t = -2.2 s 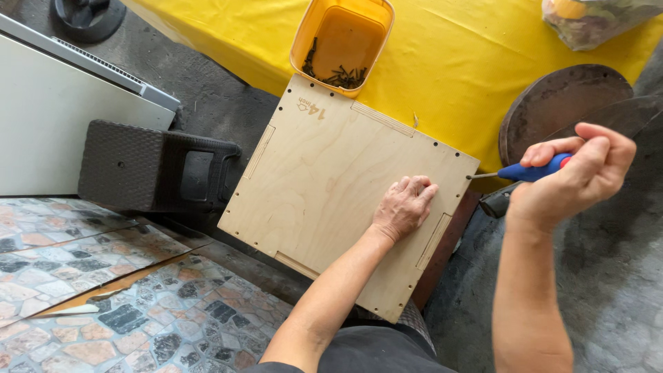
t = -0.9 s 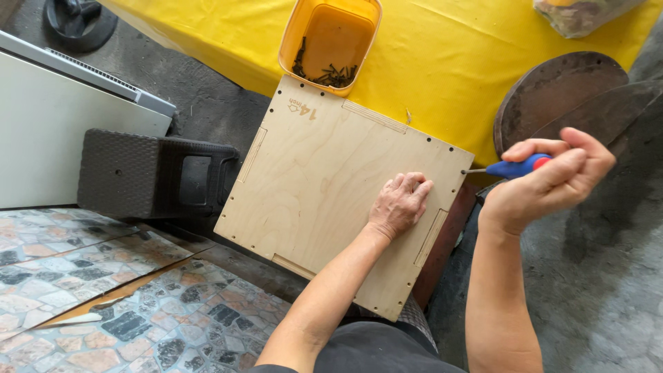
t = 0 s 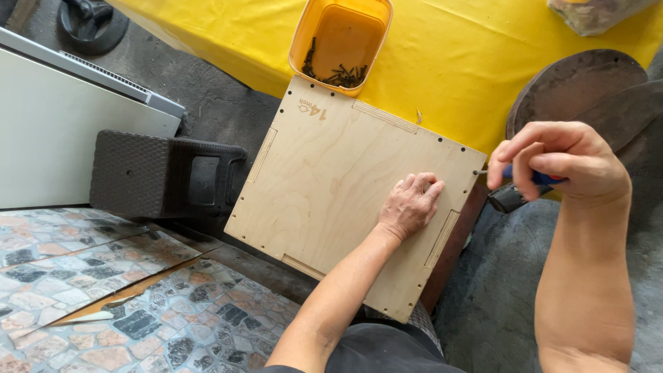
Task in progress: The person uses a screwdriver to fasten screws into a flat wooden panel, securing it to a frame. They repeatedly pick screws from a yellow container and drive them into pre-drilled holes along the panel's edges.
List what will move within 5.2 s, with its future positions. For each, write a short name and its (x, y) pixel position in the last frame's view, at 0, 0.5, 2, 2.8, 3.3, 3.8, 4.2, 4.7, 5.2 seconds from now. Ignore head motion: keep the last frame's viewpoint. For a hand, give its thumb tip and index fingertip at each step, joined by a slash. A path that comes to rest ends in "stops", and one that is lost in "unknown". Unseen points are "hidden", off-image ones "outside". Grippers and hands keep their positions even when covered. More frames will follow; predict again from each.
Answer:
blue screwdriver with red cap: (523, 174) (524, 172) (518, 183) (519, 165) (522, 177) (518, 161) (518, 158) (532, 155) (511, 162)
right hand: (538, 160)/(508, 156) (589, 152)/(562, 148) (526, 179)/(496, 153) (572, 131)/(552, 134) (532, 160)/(505, 158) (576, 139)/(559, 130) (536, 128)/(514, 129) (617, 105)/(568, 123) (530, 124)/(515, 122)

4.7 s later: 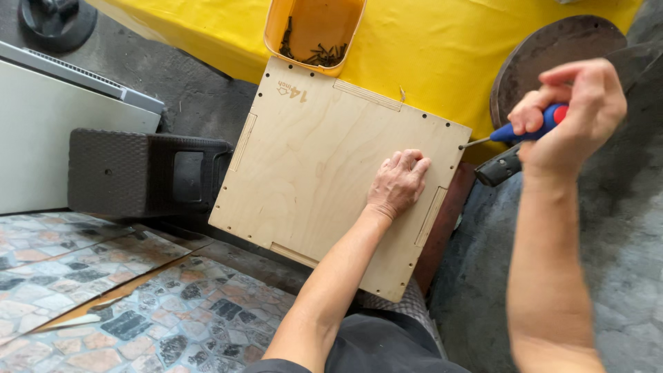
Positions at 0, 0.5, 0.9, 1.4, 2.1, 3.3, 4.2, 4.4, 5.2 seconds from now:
blue screwdriver with red cap: (516, 130) (496, 138) (502, 146) (500, 136) (497, 136) (514, 136) (536, 161) (516, 149) (524, 154)
small black screw: (461, 147) (454, 154) (459, 153) (460, 147) (461, 149) (462, 150) (472, 158) (461, 150) (462, 142)
left hand: (422, 175)/(427, 163) (412, 181)/(417, 166) (415, 176)/(419, 162) (417, 170)/(418, 158) (417, 168)/(418, 156) (415, 170)/(416, 160) (388, 149)/(391, 134) (395, 181)/(401, 170) (392, 162)/(398, 149)
right hand: (598, 72)/(551, 94) (513, 97)/(498, 96) (510, 120)/(494, 118) (555, 81)/(536, 96) (503, 100)/(490, 104) (567, 94)/(523, 107) (625, 156)/(591, 137) (569, 132)/(550, 119) (619, 123)/(590, 126)

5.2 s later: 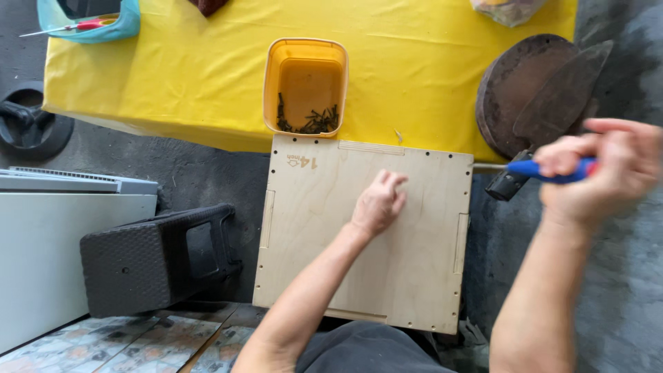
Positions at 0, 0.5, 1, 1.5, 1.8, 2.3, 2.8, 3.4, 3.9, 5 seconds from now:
blue screwdriver with red cap: (534, 169) (482, 204) (484, 215) (584, 243) (599, 263) (587, 247) (544, 215) (530, 209) (518, 205) (532, 198)
small black screw: (469, 166) (471, 182) stops
left hand: (404, 193)/(406, 180) (321, 99)/(321, 97) (346, 108)/(347, 103) (448, 190)/(447, 187) (451, 188)/(453, 187) (446, 199)/(453, 197) (451, 198)/(450, 169) (450, 198)/(447, 172) (448, 197)/(448, 172) (515, 201)/(511, 183)
right hand: (611, 129)/(586, 136) (525, 182)/(506, 187) (523, 198)/(508, 200) outside/(655, 234) outside outside/(653, 235) (614, 187)/(599, 193) (596, 180)/(582, 187) (549, 168)/(533, 175) (509, 187)/(543, 185)

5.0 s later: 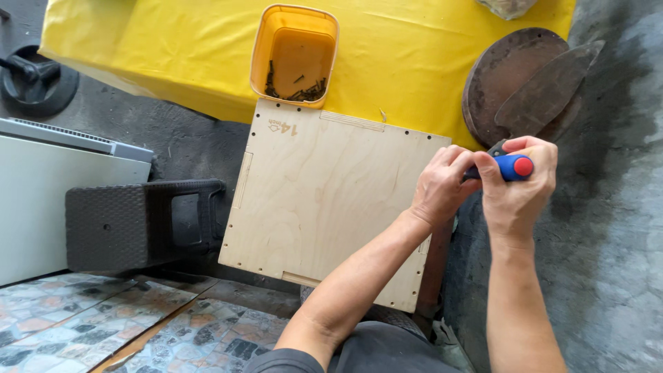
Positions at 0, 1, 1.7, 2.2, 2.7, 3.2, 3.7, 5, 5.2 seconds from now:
blue screwdriver with red cap: (492, 169) (482, 156) (478, 167) (479, 163) (467, 162) (478, 159) (466, 166) (476, 159) (473, 161)
small black screw: hidden (444, 173) (436, 177) stops
left hand: (483, 179)/(479, 160) (354, 161)/(344, 143) (352, 170)/(341, 154) stops
right hand: (469, 155)/(506, 159) (516, 133)/(494, 127) (472, 149)/(503, 146) (483, 133)/(496, 134) (463, 163)/(476, 134) (478, 130)/(485, 124) (483, 173)/(470, 149) (502, 118)/(503, 120) (495, 130)/(487, 130)

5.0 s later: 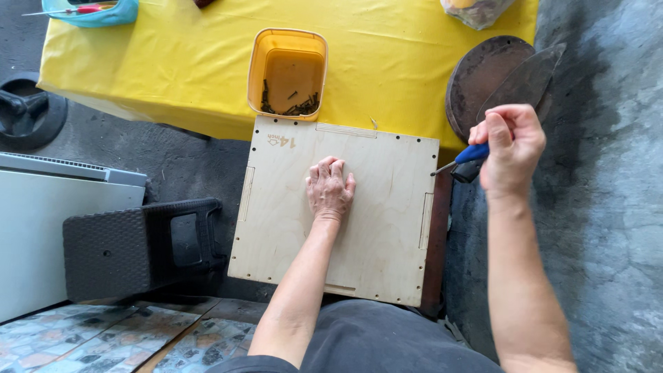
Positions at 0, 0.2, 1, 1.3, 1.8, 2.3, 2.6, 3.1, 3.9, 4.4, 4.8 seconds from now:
right hand: (490, 116)/(490, 118) (484, 127)/(476, 127) (465, 140)/(490, 133) (468, 132)/(474, 130) (481, 148)/(471, 137) (461, 147)/(471, 118) (449, 143)/(472, 127) (487, 127)/(486, 141) (489, 136)/(471, 123) (505, 117)/(493, 121) (474, 139)/(458, 123)

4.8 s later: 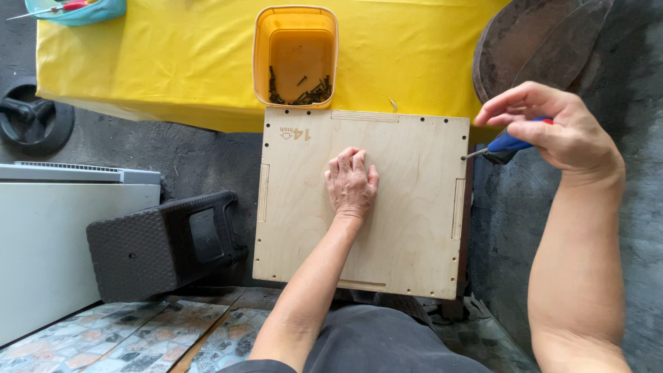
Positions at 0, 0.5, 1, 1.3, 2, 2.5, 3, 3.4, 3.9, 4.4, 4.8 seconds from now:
blue screwdriver with red cap: (507, 141) (502, 142) (502, 153) (499, 145) (505, 149) (504, 143) (505, 157) (501, 151) stops
right hand: (513, 126)/(494, 108) (539, 95)/(526, 110) (511, 133)/(490, 118) (511, 105)/(497, 112) (513, 134)/(489, 102) (544, 95)/(534, 105) (502, 143)/(484, 108) (515, 121)/(497, 114) (534, 105)/(519, 105) (536, 92)/(518, 105) (547, 101)/(532, 110)

